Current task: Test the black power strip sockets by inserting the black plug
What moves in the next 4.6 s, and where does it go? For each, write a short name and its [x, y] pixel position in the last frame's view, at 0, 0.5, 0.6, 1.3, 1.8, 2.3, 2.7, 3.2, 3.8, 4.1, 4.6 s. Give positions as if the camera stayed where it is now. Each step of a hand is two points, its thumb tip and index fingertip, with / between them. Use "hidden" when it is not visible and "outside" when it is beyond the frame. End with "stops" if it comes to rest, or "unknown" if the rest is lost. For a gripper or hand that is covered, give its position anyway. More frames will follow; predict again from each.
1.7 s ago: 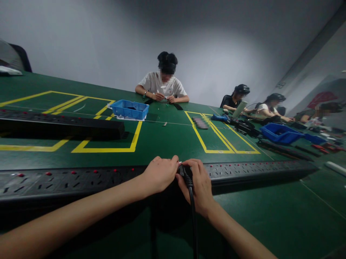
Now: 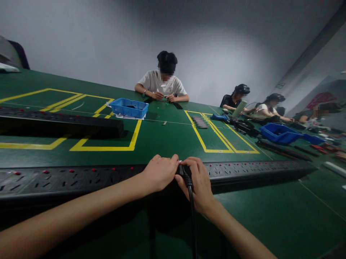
black plug with cord: [186, 172] [186, 172] [186, 172] [185, 172] [186, 172] [185, 172] [186, 173] [186, 172] [185, 172] [188, 171] [203, 166]
left hand: [174, 169]/[176, 167] [174, 170]/[176, 168] [173, 170]/[176, 167] [174, 169]/[175, 168] [173, 169]/[175, 168] [176, 167]/[175, 168] [176, 169]/[176, 168] [178, 167]/[176, 167] [180, 164]/[175, 167] stops
right hand: [179, 176]/[181, 165] [180, 176]/[181, 165] [180, 174]/[182, 164] [180, 175]/[182, 164] [179, 175]/[181, 164] [182, 176]/[183, 165] [181, 177]/[182, 165] [181, 175]/[183, 165] [180, 173]/[182, 167] [181, 171]/[185, 165] [195, 165]/[196, 159]

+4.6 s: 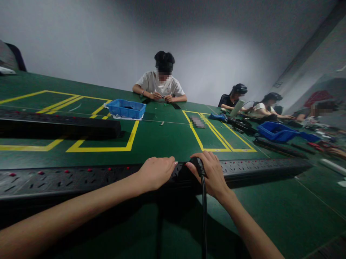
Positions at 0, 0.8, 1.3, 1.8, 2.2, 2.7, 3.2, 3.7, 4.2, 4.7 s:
black plug with cord: [198, 165] [195, 168] [195, 170] [194, 168] [195, 168] [194, 168] [192, 168] [191, 168] [207, 157] [196, 165]
left hand: [177, 164]/[171, 167] [180, 167]/[181, 162] [187, 190]/[189, 163] [182, 186]/[188, 162] stops
right hand: [190, 164]/[192, 158] [187, 170]/[190, 165] [187, 169]/[191, 167] [188, 167]/[190, 166] [190, 168]/[190, 164] [194, 172]/[191, 161] [195, 172]/[190, 161] [190, 170]/[188, 162] [205, 160]/[205, 147] [195, 167]/[197, 161]

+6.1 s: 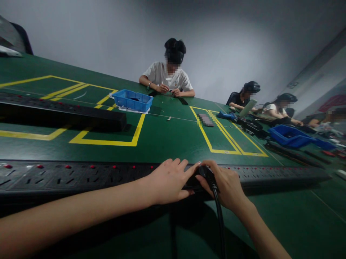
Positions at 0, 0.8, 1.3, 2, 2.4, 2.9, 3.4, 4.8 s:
right hand: [200, 175]/[202, 165] [215, 176]/[207, 162] [204, 176]/[202, 163] [210, 174]/[207, 160] [209, 182]/[210, 162] [207, 173]/[206, 164] [201, 167]/[206, 164] [213, 179]/[207, 156]

